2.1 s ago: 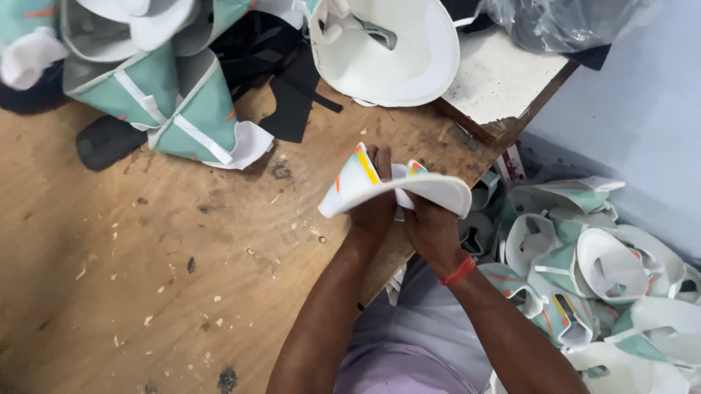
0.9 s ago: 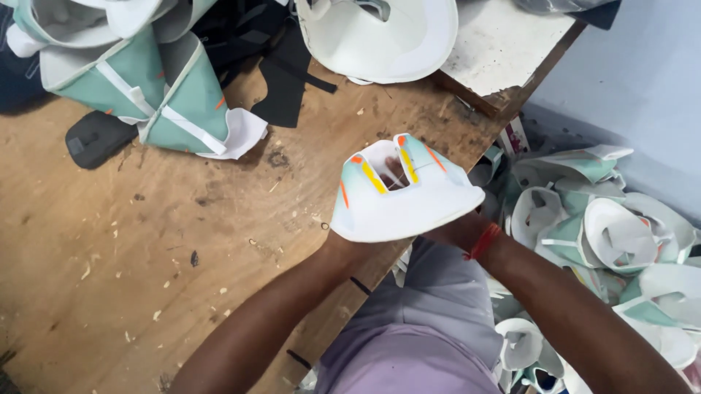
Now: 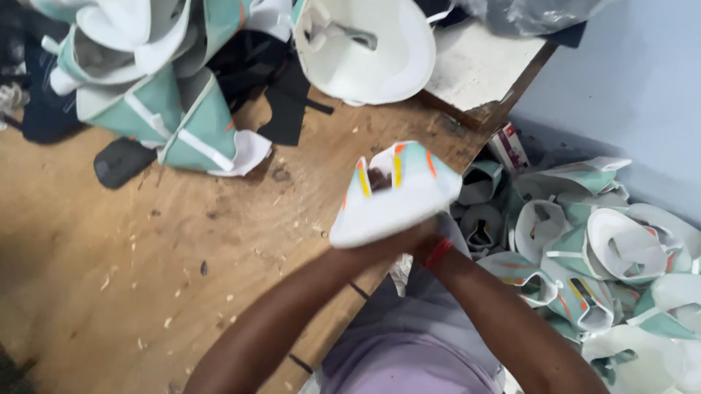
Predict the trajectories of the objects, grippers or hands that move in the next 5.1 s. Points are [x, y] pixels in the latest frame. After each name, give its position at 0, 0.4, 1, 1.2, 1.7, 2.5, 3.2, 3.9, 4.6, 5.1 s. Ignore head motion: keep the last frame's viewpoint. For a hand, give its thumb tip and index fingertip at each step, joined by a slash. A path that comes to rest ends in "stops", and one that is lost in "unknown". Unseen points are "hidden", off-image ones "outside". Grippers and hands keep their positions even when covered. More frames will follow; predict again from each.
white and mint shoe upper: [394, 199] [317, 197] [348, 194] [347, 186] [338, 196] [348, 195] [402, 189] [405, 189] [405, 189] [403, 183]
left hand: [400, 195]/[408, 179] [347, 194]/[342, 176] [372, 182]/[374, 168] [376, 184]/[374, 167] [364, 216]/[355, 183] [392, 237]/[393, 194] [378, 235]/[356, 177] [354, 199]/[358, 180] [352, 199]/[357, 188] [351, 214]/[362, 191]
right hand: [399, 202]/[383, 185] [364, 194]/[356, 180] [387, 194]/[380, 178] [388, 193]/[376, 173] [367, 228]/[373, 201] [395, 176]/[385, 154] [381, 206]/[367, 189] [371, 196]/[360, 174] [362, 201]/[362, 177] [371, 189]/[365, 168]

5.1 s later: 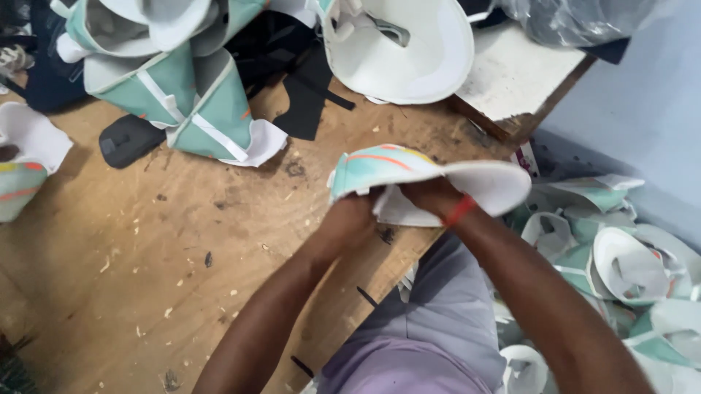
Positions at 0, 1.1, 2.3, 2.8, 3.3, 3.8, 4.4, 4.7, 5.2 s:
white and mint shoe upper: [425, 181] [409, 192] [634, 314] stops
white and mint shoe upper: [400, 47] [400, 47] [377, 159] [407, 276] [428, 277] [429, 289] [438, 296] [450, 299] [376, 168]
left hand: [370, 210]/[383, 186] [390, 266]/[389, 246] [351, 185]/[362, 143] [371, 261]/[364, 203] [341, 176]/[327, 133] [368, 215]/[352, 179] [355, 204]/[354, 168] [382, 224]/[402, 182] [412, 302]/[423, 318]
right hand: [395, 186]/[390, 163] [389, 217]/[381, 199] [399, 215]/[385, 200] [454, 250]/[433, 223] [491, 274]/[462, 249] [477, 286]/[440, 260] [494, 285]/[450, 261] [497, 294]/[457, 262] [439, 171]/[440, 154]

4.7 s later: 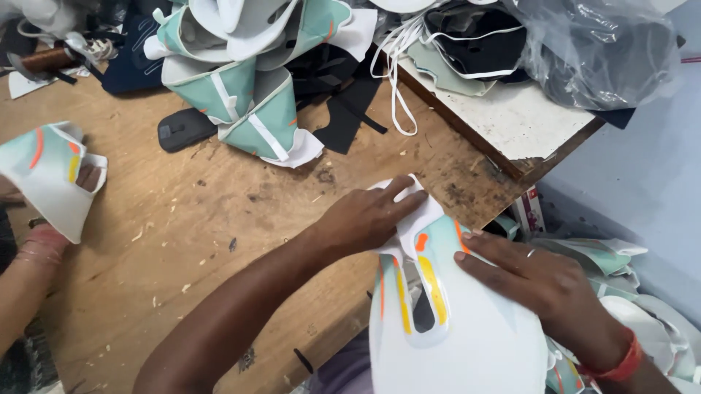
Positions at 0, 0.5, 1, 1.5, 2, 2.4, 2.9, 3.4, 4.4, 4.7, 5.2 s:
white and mint shoe upper: [449, 301] [392, 184] [357, 196] [388, 206] [420, 178] [433, 188] [424, 190] [444, 159] [416, 203] [436, 219] [401, 208]
left hand: [396, 227]/[419, 191] [418, 283]/[427, 294] [393, 223]/[402, 204] [404, 207]/[406, 193] [396, 225]/[388, 202] [399, 224]/[394, 201] [413, 225]/[406, 191] [415, 219]/[409, 195] [412, 217]/[417, 198] [415, 199]/[420, 183] [388, 202]/[398, 188]
right hand: [493, 289]/[461, 254] [452, 189]/[454, 175] [380, 267]/[394, 248] [387, 276]/[394, 234] [421, 202]/[419, 196] [417, 210]/[420, 186] [409, 194]/[403, 202] [396, 186]/[407, 176] [411, 199]/[405, 180] [413, 210]/[408, 184] [411, 210]/[410, 185]

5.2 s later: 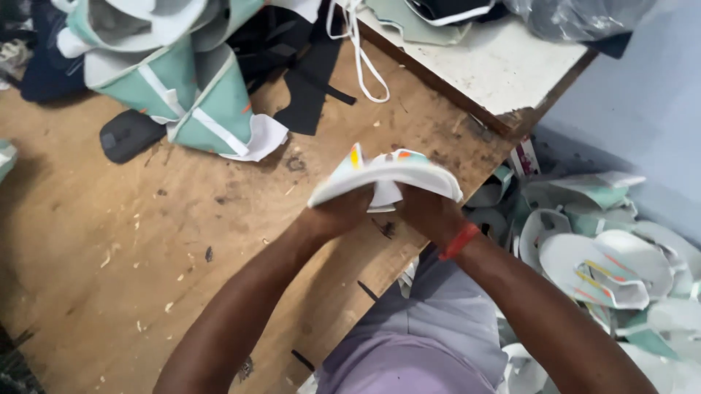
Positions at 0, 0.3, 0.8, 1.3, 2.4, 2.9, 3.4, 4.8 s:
white and mint shoe upper: [386, 178] [374, 152] [392, 180] [386, 181] [405, 173] [419, 185] [329, 175] [360, 180]
left hand: [368, 182]/[377, 164] [364, 174]/[369, 156] [386, 169]/[380, 144] [377, 176]/[375, 174] [389, 197]/[407, 176] [426, 175]/[435, 160] [348, 174]/[348, 161] [362, 195]/[367, 160]
right hand: [395, 187]/[390, 159] [393, 196]/[381, 165] [411, 206]/[402, 180] [405, 197]/[399, 183] [415, 176]/[407, 157] [408, 190]/[404, 163] [386, 199]/[375, 159] [407, 206]/[395, 182]

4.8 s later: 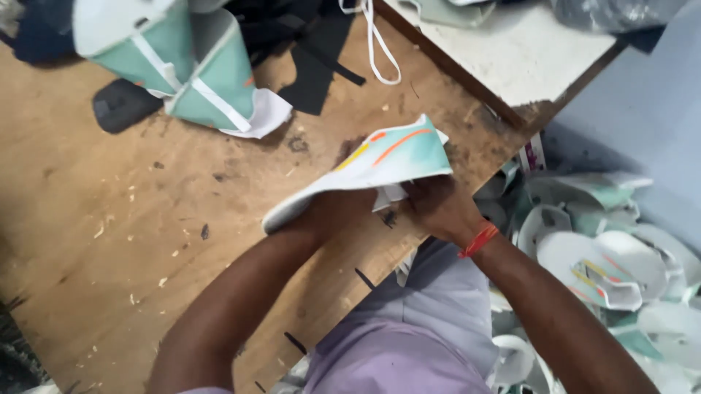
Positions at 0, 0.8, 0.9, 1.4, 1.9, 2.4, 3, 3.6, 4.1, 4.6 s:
white and mint shoe upper: [367, 170] [366, 175] [362, 174] [405, 162] [441, 172] [440, 170] [447, 177] [442, 189] [446, 188] [400, 211]
left hand: [368, 185]/[376, 150] [399, 226]/[398, 195] [401, 228]/[402, 196] [398, 184]/[380, 145] [401, 214]/[392, 157] [383, 163]/[387, 151] [389, 199]/[393, 174] [401, 233]/[390, 174] [404, 277]/[399, 210] [408, 292]/[419, 275]
right hand: [412, 199]/[402, 174] [388, 205]/[377, 186] [404, 205]/[397, 194] [401, 246]/[399, 250] [403, 175]/[390, 158] [375, 169]/[395, 140] [405, 171]/[397, 155] [406, 233]/[395, 205] [410, 180]/[398, 161] [360, 219]/[357, 201]

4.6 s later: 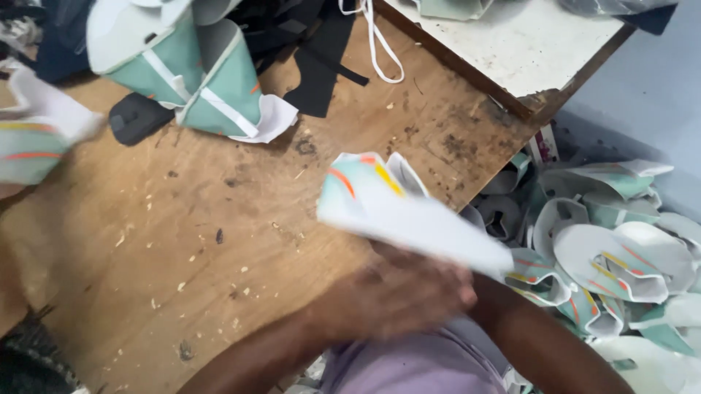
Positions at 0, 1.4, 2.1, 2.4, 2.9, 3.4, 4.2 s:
white and mint shoe upper: [403, 213] [355, 184] [638, 229] stops
white and mint shoe upper: hidden hidden outside outside outside outside [394, 222]
left hand: [413, 295]/[423, 278] [320, 230]/[307, 222] [419, 61]/[418, 34] outside outside outside [340, 247]/[356, 216]
right hand: [363, 223]/[360, 205] [366, 239]/[359, 198] [416, 185]/[410, 179] [407, 180]/[404, 177] outside outside [471, 230]/[477, 200]

